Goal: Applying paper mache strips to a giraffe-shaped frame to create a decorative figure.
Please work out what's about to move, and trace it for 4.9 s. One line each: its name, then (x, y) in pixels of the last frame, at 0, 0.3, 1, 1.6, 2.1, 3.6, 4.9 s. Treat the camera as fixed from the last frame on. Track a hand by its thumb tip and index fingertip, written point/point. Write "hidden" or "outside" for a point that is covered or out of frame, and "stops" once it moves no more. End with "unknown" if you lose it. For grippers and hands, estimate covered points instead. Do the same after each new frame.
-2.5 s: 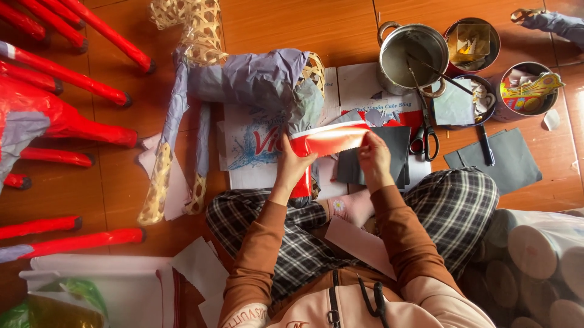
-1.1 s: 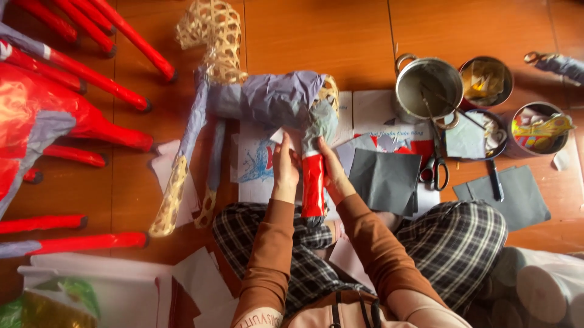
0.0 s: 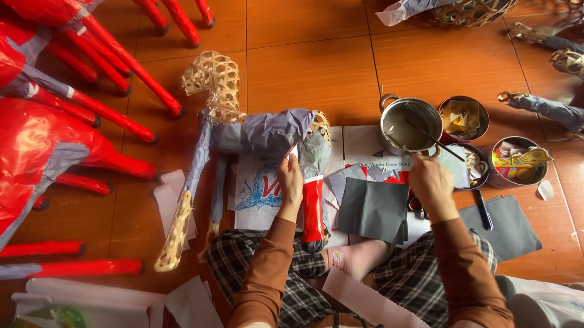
red paper strip with white back: (291, 153) (298, 153) (288, 159) (283, 162) (287, 162) (299, 164) (303, 158)
thin glue brush: (404, 149) (388, 154) (316, 167) (311, 167) (365, 187) (418, 152) (418, 152)
left hand: (293, 157)/(294, 149) (294, 156)/(295, 146) (277, 152)/(288, 145) (280, 156)/(286, 153) (277, 159)/(282, 147) (306, 177)/(300, 160) (327, 226)/(317, 207)
right hand: (414, 166)/(412, 160) (390, 173)/(391, 166) (343, 189)/(335, 179) (341, 194)/(329, 178) (375, 204)/(365, 193) (308, 157)/(315, 159) (314, 149)/(312, 131)

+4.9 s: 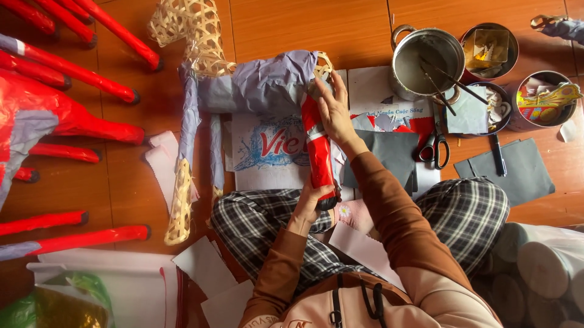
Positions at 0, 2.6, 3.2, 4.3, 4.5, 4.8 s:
woven bamboo animal frame with grey paper: (257, 84) (298, 52) stops
red paper strip with white back: (310, 113) (373, 53) stops
black paper sheet: (388, 159) (388, 159) (388, 159) (353, 168) (331, 198) (326, 188)
left hand: (337, 185)/(325, 165) (194, 261)/(140, 226) (259, 190)/(247, 176) (336, 210)/(330, 185) (314, 195)/(301, 175) (312, 192)/(302, 182)
right hand: (320, 99)/(316, 78) (559, 216)/(566, 195) (371, 195)/(367, 182) (341, 191)/(348, 191) (333, 197)/(337, 191) (350, 185)/(355, 169)

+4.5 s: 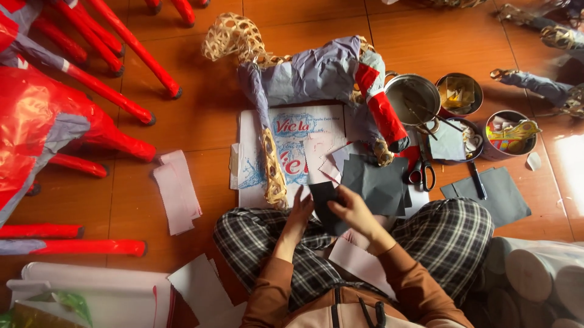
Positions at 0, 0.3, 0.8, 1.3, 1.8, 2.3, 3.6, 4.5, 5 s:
woven bamboo animal frame with grey paper: (306, 75) (306, 75) (306, 75) (306, 75) (307, 76) (306, 77) (303, 88) (308, 86) (309, 81)
black paper sheet: (328, 206) (325, 196) (302, 206) (268, 198) (259, 188) (277, 193) (289, 194) (280, 193) (278, 198)
left hand: (314, 202)/(301, 186) (312, 198)/(303, 189) (279, 208)/(280, 203) (253, 198)/(265, 194) (270, 192)/(255, 183) (273, 171)/(267, 167) (294, 173)/(280, 164) (285, 166)/(284, 163) (287, 174)/(284, 169)
right hand: (331, 203)/(334, 198) (346, 192)/(350, 179) (318, 198)/(319, 191) (288, 223)/(282, 213) (272, 177)/(278, 177) (272, 174)/(278, 170) (289, 207)/(292, 196) (284, 186)/(292, 174) (274, 181)/(279, 177)

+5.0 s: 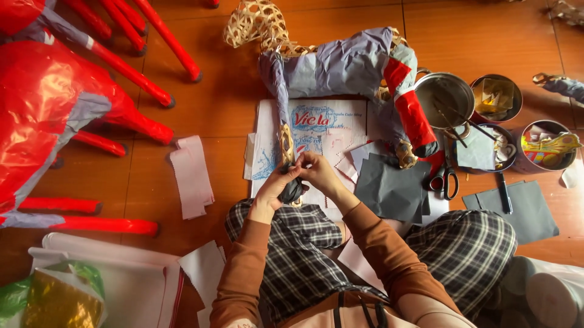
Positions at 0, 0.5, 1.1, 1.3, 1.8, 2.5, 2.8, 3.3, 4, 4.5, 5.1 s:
woven bamboo animal frame with grey paper: (333, 69) (328, 66) (331, 68) (332, 67) (339, 66) (327, 59) (329, 56) (323, 57) (311, 64) stops
black paper sheet: (291, 189) (285, 182) (289, 186) (292, 185) (295, 184) (294, 180) (294, 179) (290, 181) (270, 190) (277, 187) (287, 183)
long red paper strip with white back: (360, 266) (360, 266) (360, 266) (377, 268) (408, 238) (468, 138) (448, 139) (475, 191) (346, 192) (342, 168) (345, 165)
left hand: (303, 165)/(299, 160) (297, 162)/(296, 157) (297, 165)/(296, 159) (297, 164)/(298, 156) (296, 165)/(299, 154) (287, 163)/(289, 152) (288, 163)/(292, 152) (293, 163)/(288, 153) (252, 170)/(264, 174) (263, 177)/(265, 180) (273, 173)/(277, 176)
right hand: (288, 171)/(294, 168) (286, 186)/(295, 153) (356, 231)/(359, 214) (376, 262)/(377, 242) (390, 227)/(393, 220) (453, 90)/(446, 93) (412, 105)/(415, 97) (399, 149)/(401, 130) (282, 184)/(263, 174) (311, 180)/(303, 196) (305, 165)/(310, 160)

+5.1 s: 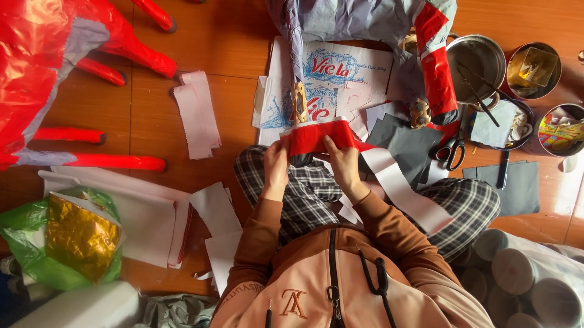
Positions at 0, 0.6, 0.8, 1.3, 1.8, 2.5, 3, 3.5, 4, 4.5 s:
woven bamboo animal frame with grey paper: (351, 16) (351, 16) (355, 14) (362, 6) (362, 8) (361, 11) (361, 10) (365, 6) stops
long red paper strip with white back: (374, 157) (378, 154) (377, 156) (369, 153) (276, 125) (381, 99) (341, 113) (293, 124) (265, 28) (351, 115)
left hand: (289, 136)/(292, 138) (292, 142)/(296, 130) (322, 142)/(308, 130) (320, 141)/(309, 131) (283, 125)/(246, 106) (322, 118)/(301, 96) (317, 125)/(300, 116) (319, 130)/(292, 101) (309, 36)/outside (319, 106)/(298, 95)
right hand: (325, 134)/(329, 128) (326, 133)/(329, 131) (322, 134)/(323, 134) (299, 127)/(301, 133) (299, 119)/(303, 113) (317, 118)/(320, 125) (327, 118)/(321, 129) (292, 106)/(295, 109) (302, 124)/(308, 101) (318, 96)/(319, 112)

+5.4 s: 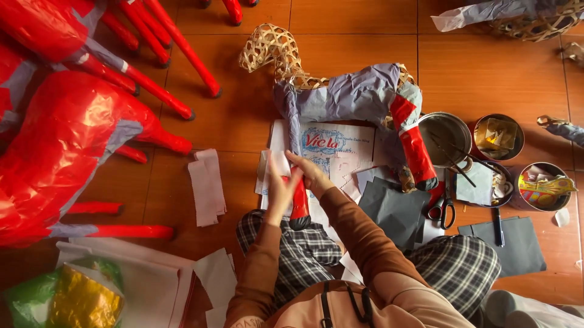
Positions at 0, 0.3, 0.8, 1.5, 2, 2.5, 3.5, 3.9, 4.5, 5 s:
thin glue brush: (458, 168) (458, 168) (458, 168) (458, 168) (458, 168) (458, 168) (458, 168) (455, 160) (438, 174) (443, 132)
long red paper strip with white back: (290, 180) (277, 110) (317, 153) (290, 169) (291, 110) (312, 135) (299, 171) (298, 179) (297, 182) (297, 177)
left hand: (292, 168)/(266, 149) (292, 120)/(276, 95) (304, 161)/(288, 153) (318, 173)/(287, 145) (297, 116)/(279, 86) (305, 148)/(286, 136) (289, 127)/(289, 117) (300, 128)/(299, 117) (297, 126)/(297, 118) (294, 132)/(290, 120)
right hand: (285, 151)/(287, 162) (286, 174)/(295, 155) (305, 151)/(305, 161) (288, 139)/(289, 149) (288, 153)/(301, 132) (302, 146)/(301, 153) (351, 140)/(348, 128) (453, 170)/(451, 170) (431, 190)/(428, 182) (450, 162)/(444, 158)

